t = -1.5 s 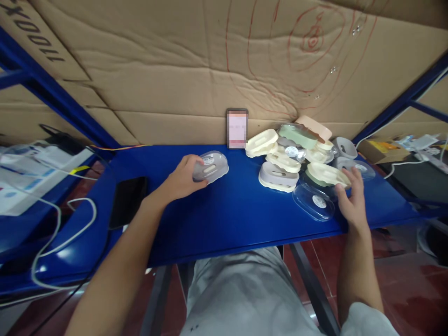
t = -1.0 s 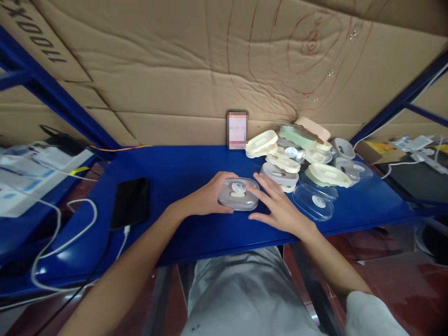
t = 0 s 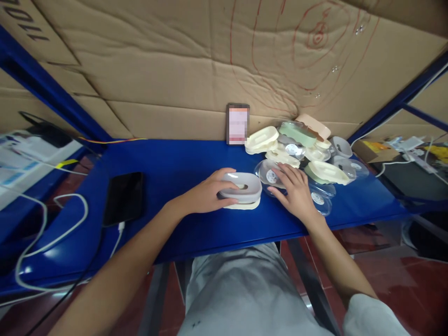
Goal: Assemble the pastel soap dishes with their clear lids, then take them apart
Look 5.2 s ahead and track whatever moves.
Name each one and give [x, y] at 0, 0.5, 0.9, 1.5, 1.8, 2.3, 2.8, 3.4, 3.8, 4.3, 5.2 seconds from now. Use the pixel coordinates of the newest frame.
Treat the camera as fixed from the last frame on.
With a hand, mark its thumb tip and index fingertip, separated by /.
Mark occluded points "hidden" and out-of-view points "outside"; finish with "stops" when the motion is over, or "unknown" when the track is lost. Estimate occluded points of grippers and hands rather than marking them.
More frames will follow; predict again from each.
clear lid with sticker: [271, 174] [272, 176] [272, 176] [272, 176] [272, 176] [274, 180] [252, 164] [239, 163] stops
gray slotted soap dish insert: [240, 187] [246, 187] [308, 168] [328, 163] [328, 163] [355, 162] [352, 193] [354, 196] stops
cream soap dish base: [242, 204] [245, 205] [241, 194] [229, 199] [219, 193] [218, 184] [218, 184] [234, 185] [219, 217] [205, 204] [212, 210]
cream soap dish base: [328, 172] [328, 172] [328, 172] [328, 172] [328, 172] [328, 172] [328, 172] [329, 172] [269, 208] [241, 210] [248, 199]
left hand: [238, 202]/[240, 192] [243, 206]/[244, 192] [243, 209]/[249, 183] [223, 214]/[230, 207] [214, 208]/[221, 194] [264, 201]/[276, 177] [264, 179]/[249, 156] [241, 179]/[232, 156] [220, 233]/[213, 200] [203, 221]/[198, 205] [210, 226]/[213, 209]
right hand: [270, 188]/[271, 170] [258, 211]/[254, 190] [320, 179]/[321, 166] [331, 171]/[330, 164] [340, 169]/[339, 159] [358, 180]/[363, 176] [351, 207]/[357, 198] [341, 185]/[339, 181] [277, 224]/[266, 217] [256, 233]/[244, 224] [265, 217]/[256, 210]

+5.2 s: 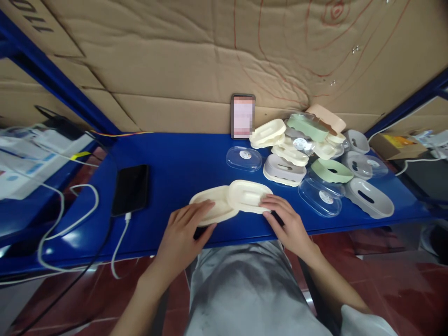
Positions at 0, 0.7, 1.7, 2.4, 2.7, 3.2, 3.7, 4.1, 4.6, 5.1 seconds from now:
cream soap dish base: [213, 205] [232, 224] [232, 217] [230, 234] [230, 236] [215, 203] [226, 218] [232, 221] hidden hidden
cream soap dish base: [249, 196] [236, 209] [253, 188] stops
gray slotted soap dish insert: [285, 170] [285, 170] [279, 167] [233, 211] [234, 217] [216, 203] [228, 217] [234, 221] [225, 220] [202, 197]
clear lid with sticker: [320, 197] [320, 197] [320, 197] [320, 197] [320, 197] [320, 197] [316, 202] [295, 211] [227, 217] [202, 192]
left hand: [212, 220]/[215, 204] [223, 228]/[228, 210] [218, 233]/[221, 234] [223, 235]/[230, 215] [224, 237]/[230, 225] [210, 221]/[213, 211] [216, 233]/[222, 225] [220, 238]/[227, 225] [219, 238]/[219, 209] [199, 213]/[188, 190]
right hand: [267, 214]/[258, 206] [255, 228]/[247, 219] [286, 175]/[284, 168] [244, 233]/[232, 226] [243, 242]/[230, 236] [268, 207]/[262, 190] [312, 221]/[315, 203] [303, 226]/[300, 206] [233, 243]/[222, 224] [265, 204]/[259, 186]

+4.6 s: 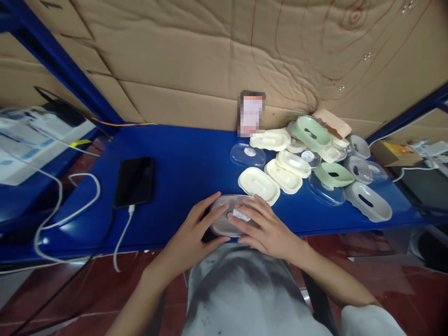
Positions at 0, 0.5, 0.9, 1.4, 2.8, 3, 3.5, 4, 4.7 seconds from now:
clear lid with sticker: [248, 156] [248, 156] [248, 156] [248, 156] [247, 156] [246, 157] [245, 183] [241, 210] [217, 183]
cream soap dish base: [259, 185] [258, 185] [251, 196] [237, 205] [238, 201] [238, 207] [240, 211] hidden hidden
gray slotted soap dish insert: [232, 217] [208, 192] [192, 185] [192, 185] [192, 185] [192, 185] [192, 185] [192, 185] [186, 167]
clear lid with sticker: [234, 214] [209, 188] [193, 180] [193, 180] [193, 180] [193, 180] [193, 180] [193, 180] [186, 162]
green slotted soap dish insert: [333, 175] [333, 175] [333, 175] [334, 176] [239, 202] [239, 208] [241, 212] [241, 215] [217, 188]
left hand: [225, 234]/[227, 205] [205, 208]/[196, 185] [229, 219]/[244, 201] [234, 222]/[239, 217] [231, 223]/[237, 213] [231, 225]/[234, 220] [230, 227]/[231, 209] [233, 231]/[234, 202] [209, 201]/[203, 178]
right hand: [239, 240]/[229, 220] [271, 203]/[265, 185] [270, 215]/[261, 201] [334, 190]/[341, 177] [251, 180]/[248, 160] [248, 178]/[247, 161] [260, 197]/[247, 177] [257, 232]/[247, 211] [275, 197]/[277, 175]

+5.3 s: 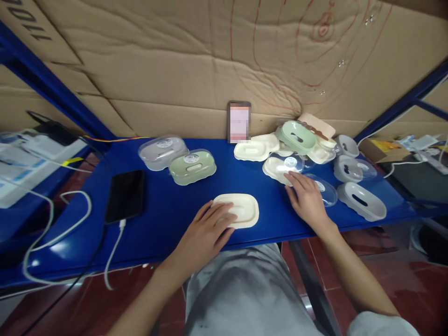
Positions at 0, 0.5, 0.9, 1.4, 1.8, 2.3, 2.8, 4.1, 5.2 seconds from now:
gray slotted soap dish insert: [362, 201] [362, 201] [364, 201] [272, 205] [234, 211] [232, 212] [231, 214] [202, 195] [192, 176]
cream soap dish base: [236, 210] [225, 208] [236, 216] [234, 218] [231, 226] [231, 213] [227, 214] hidden hidden
cream soap dish base: [279, 170] [272, 183] [271, 184] [271, 184] [271, 184] [271, 184] [271, 184] [270, 183] [235, 206]
clear lid with sticker: [321, 190] [321, 190] [321, 190] [321, 190] [321, 190] [321, 190] [321, 190] [321, 190] [291, 191]
clear lid with sticker: [289, 162] [289, 162] [289, 162] [289, 162] [289, 162] [274, 170] [232, 208] [201, 189] [192, 171]
left hand: [231, 228]/[239, 221] [222, 225]/[230, 217] [224, 233]/[233, 225] [224, 231]/[230, 209] [227, 233]/[234, 216] [223, 230]/[227, 210] [224, 230]/[222, 202] [197, 211]/[185, 192] [223, 226]/[229, 223]
right hand: [287, 186]/[283, 174] [290, 200]/[281, 193] [332, 204]/[341, 187] [279, 225]/[272, 211] [246, 231]/[234, 219] [283, 180]/[282, 169] [257, 227]/[247, 212] [271, 212]/[267, 194] [293, 202]/[291, 187]

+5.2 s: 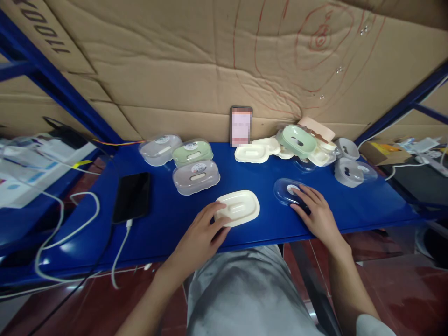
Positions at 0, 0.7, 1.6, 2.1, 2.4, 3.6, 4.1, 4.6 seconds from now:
cream soap dish base: [237, 207] [236, 211] [234, 210] [233, 224] [236, 223] hidden hidden hidden
clear lid with sticker: [292, 193] [278, 189] [278, 189] [278, 189] [278, 189] [233, 212] [188, 148] [188, 142]
green slotted soap dish insert: [298, 141] [298, 141] [274, 155] [235, 209] [237, 209] [233, 217] [189, 154] [188, 147]
cream soap dish base: [252, 153] [250, 154] [240, 174] [240, 174] [240, 174] [240, 174] [240, 174] [244, 181]
left hand: [226, 227]/[232, 224] [228, 228]/[227, 227] [226, 226]/[227, 211] [229, 229]/[234, 213] [230, 231]/[235, 214] [229, 234]/[230, 203] [190, 171]/[173, 145] [192, 159]/[173, 130]
right hand: [294, 204]/[292, 189] [261, 162]/[258, 158] [281, 174]/[279, 164] [246, 226]/[238, 216] [249, 228]/[237, 218] [243, 237]/[234, 210] [252, 197]/[244, 178] [266, 174]/[255, 164]

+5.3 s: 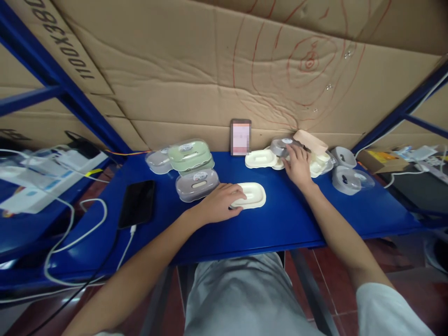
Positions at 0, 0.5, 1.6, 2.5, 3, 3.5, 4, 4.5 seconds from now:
cream soap dish base: [247, 195] [246, 196] [246, 200] [246, 184] [243, 170] [241, 207] [242, 202] [241, 197]
gray slotted soap dish insert: [286, 148] [277, 153] [277, 152] [251, 196] [262, 177] [246, 192] [243, 189] [242, 191]
clear lid with sticker: [286, 145] [270, 162] [273, 183] stops
cream soap dish base: [261, 160] [249, 164] stops
left hand: [240, 207]/[246, 201] [241, 209]/[247, 179] [238, 216]/[242, 198] [241, 198]/[242, 184] [231, 181]/[232, 177] [236, 211]/[243, 197] [237, 204]/[243, 194] [232, 207]/[237, 202]
right hand: [284, 158]/[286, 144] [268, 177]/[268, 157] [279, 161]/[277, 151] [256, 206]/[251, 208] [264, 185]/[257, 176] [249, 207]/[240, 199] [251, 205]/[240, 197] [249, 207]/[237, 202]

